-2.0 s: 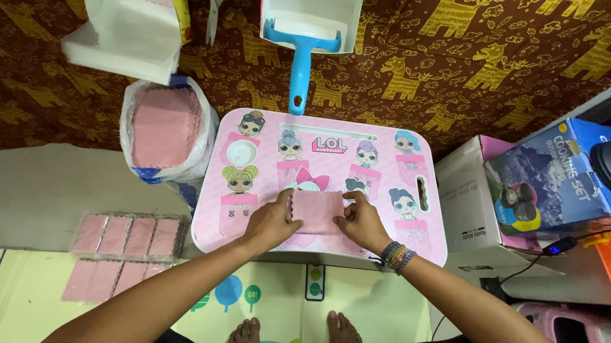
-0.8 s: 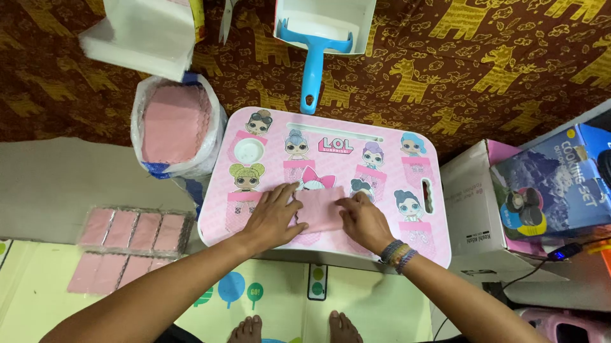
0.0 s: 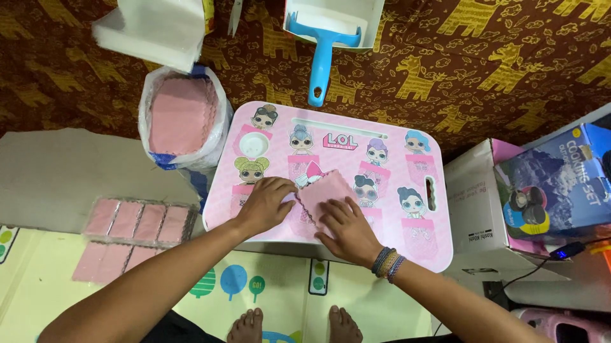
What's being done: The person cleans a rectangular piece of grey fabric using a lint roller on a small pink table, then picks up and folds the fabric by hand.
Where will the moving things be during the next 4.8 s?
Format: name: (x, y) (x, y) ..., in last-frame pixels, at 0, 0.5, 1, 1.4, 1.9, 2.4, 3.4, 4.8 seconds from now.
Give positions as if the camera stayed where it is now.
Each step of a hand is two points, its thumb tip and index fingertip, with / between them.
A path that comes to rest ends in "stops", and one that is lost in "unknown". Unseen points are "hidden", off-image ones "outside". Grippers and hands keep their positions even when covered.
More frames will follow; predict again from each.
blue-handled lint roller: (324, 47) (324, 47) (324, 47) (324, 47) (328, 54) (361, 118) (341, 169) (338, 225)
left hand: (292, 205)/(296, 191) (292, 211)/(300, 196) (300, 245)/(311, 217) (287, 245)/(312, 225) (302, 233)/(316, 226) (291, 233)/(315, 223) (288, 234)/(311, 227) (292, 225)/(288, 220)
right hand: (318, 236)/(322, 217) (325, 235)/(323, 222) (337, 209)/(345, 182) (343, 206)/(349, 178) (342, 70)/(314, 86) (364, 165)/(366, 132) (348, 184)/(348, 169) (349, 250)/(349, 227)

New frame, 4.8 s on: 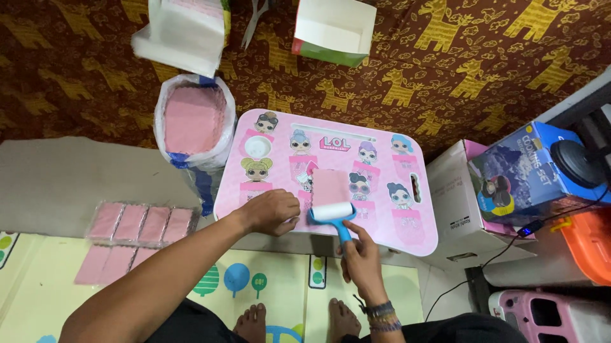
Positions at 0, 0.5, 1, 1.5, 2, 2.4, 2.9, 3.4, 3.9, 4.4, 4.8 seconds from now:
pink cloth with zigzag edges: (330, 191) (330, 191) (330, 191) (330, 191) (330, 191) (330, 191) (330, 191) (330, 203) (327, 201) (318, 181) (318, 180)
blue-handled lint roller: (336, 220) (349, 205) (345, 180) (353, 216) (348, 210) (343, 184) (341, 183) (348, 199) (339, 183) (363, 178) (334, 180)
left hand: (294, 221)/(290, 217) (293, 247)/(313, 224) (293, 244)/(313, 222) (293, 242)/(310, 223) (292, 242)/(311, 221) (292, 244)/(308, 225) (290, 243)/(307, 224) (297, 245)/(313, 226) (302, 245)/(315, 227) (311, 209)/(308, 184) (308, 226)/(307, 211)
right hand: (347, 242)/(346, 221) (359, 225)/(358, 207) (354, 194)/(353, 180) (364, 235)/(363, 217) (359, 224)/(359, 210) (348, 194)/(349, 184) (345, 202)/(347, 188) (359, 215)/(360, 201) (342, 196)/(344, 184) (370, 194)/(372, 181) (340, 192)/(342, 180)

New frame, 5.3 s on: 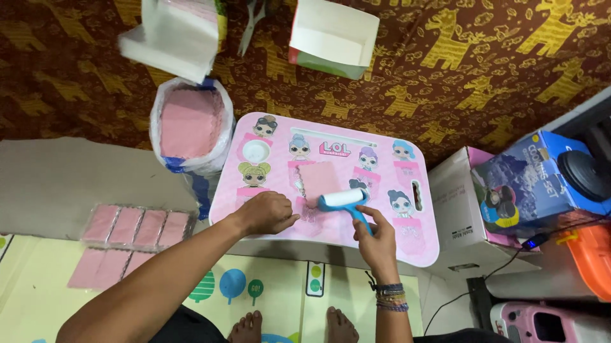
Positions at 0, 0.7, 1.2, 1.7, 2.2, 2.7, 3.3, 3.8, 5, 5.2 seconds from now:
blue-handled lint roller: (347, 206) (315, 169) (330, 205) (347, 211) (338, 177) (338, 179) (353, 210) (320, 176) (331, 220) (350, 212)
left hand: (297, 220)/(281, 219) (293, 224)/(280, 225) (294, 221)/(280, 223) (293, 228)/(290, 218) (295, 247)/(309, 216) (290, 246)/(307, 218) (290, 240)/(286, 227) (292, 237)/(282, 228) (292, 226)/(292, 218) (293, 236)/(314, 208)
right hand: (355, 222)/(355, 208) (322, 178)/(324, 168) (337, 222)/(338, 207) (354, 227)/(354, 213) (345, 190)/(348, 178) (346, 196)/(348, 183) (361, 225)/(361, 212) (327, 185)/(330, 174) (343, 235)/(344, 221) (357, 226)/(357, 215)

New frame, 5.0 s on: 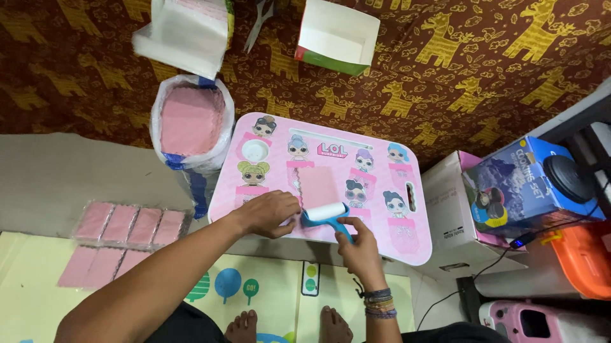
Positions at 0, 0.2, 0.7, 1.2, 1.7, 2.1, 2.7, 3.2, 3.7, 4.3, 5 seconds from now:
pink cloth with zigzag edges: (318, 189) (318, 189) (318, 189) (318, 189) (318, 189) (318, 189) (318, 189) (316, 209) (316, 221) (318, 216) (318, 215)
blue-handled lint roller: (329, 220) (348, 212) (335, 181) (329, 164) (336, 174) (423, 113) (337, 70) stops
left hand: (292, 225)/(292, 218) (292, 236)/(313, 208) (295, 242)/(299, 223) (299, 238)/(312, 209) (291, 254)/(311, 226) (284, 238)/(308, 222) (288, 225)/(306, 216) (284, 248)/(304, 220) (283, 246)/(308, 226) (302, 230)/(306, 202) (306, 220)/(302, 196)
right hand: (341, 234)/(342, 221) (356, 226)/(355, 216) (340, 194)/(343, 185) (333, 178)/(336, 169) (346, 179)/(334, 182) (408, 128)/(397, 128) (340, 84)/(325, 90) (329, 215)/(326, 189) (331, 249)/(325, 226) (332, 223)/(332, 224) (327, 224)/(336, 204)

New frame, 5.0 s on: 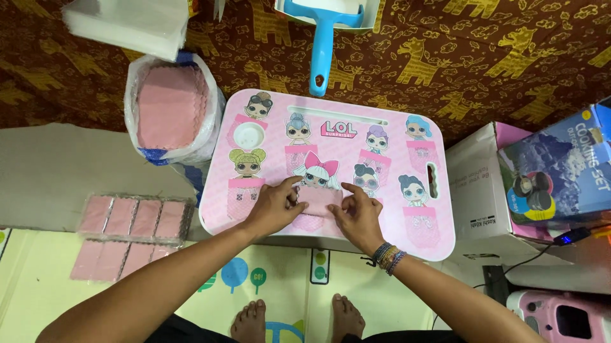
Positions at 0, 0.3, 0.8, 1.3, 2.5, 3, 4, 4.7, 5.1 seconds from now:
pink cloth with zigzag edges: (319, 201) (318, 201) (319, 201) (313, 194) (323, 180) (319, 190) stops
blue-handled lint roller: (324, 31) (324, 31) (324, 31) (324, 31) (324, 31) (316, 30) (329, 183) (333, 169) (330, 209)
left hand: (305, 206)/(301, 179) (304, 205)/(300, 179) (302, 207)/(294, 174) (309, 214)/(295, 179) (291, 236)/(310, 202) (303, 223)/(318, 212) (294, 248)/(316, 210) (291, 237)/(306, 215) (286, 215)/(282, 208)
right hand: (331, 209)/(342, 187) (330, 209)/(342, 188) (330, 209)/(337, 193) (323, 194)/(323, 183) (327, 180)/(331, 158) (336, 43)/(311, 57) (333, 202)/(335, 196) (337, 187)/(337, 182) (332, 231)/(333, 223)

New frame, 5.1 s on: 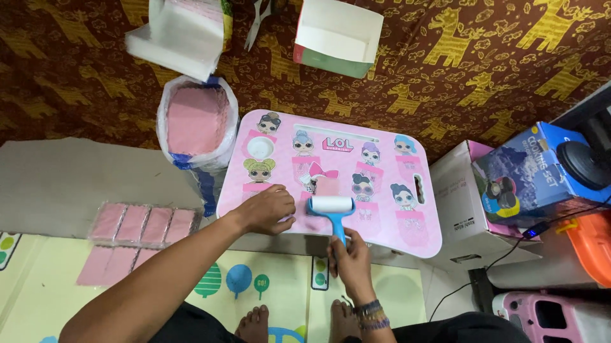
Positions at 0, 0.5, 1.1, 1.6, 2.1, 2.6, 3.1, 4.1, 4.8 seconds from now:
blue-handled lint roller: (333, 214) (365, 207) (334, 194) (329, 185) (329, 183) (326, 176) (330, 202) (333, 203) (329, 186)
left hand: (293, 223)/(289, 216) (302, 242)/(313, 224) (319, 261)/(332, 225) (317, 261)/(332, 224) (316, 260)/(331, 225) (317, 260)/(330, 225) (296, 237)/(288, 229) (316, 264)/(330, 231) (313, 264)/(325, 234)
right hand: (334, 237)/(334, 230) (369, 234)/(377, 214) (344, 205)/(344, 193) (338, 197)/(339, 185) (337, 197)/(338, 183) (333, 193)/(334, 178) (334, 223)/(339, 205) (337, 220)/(340, 205) (333, 202)/(337, 188)

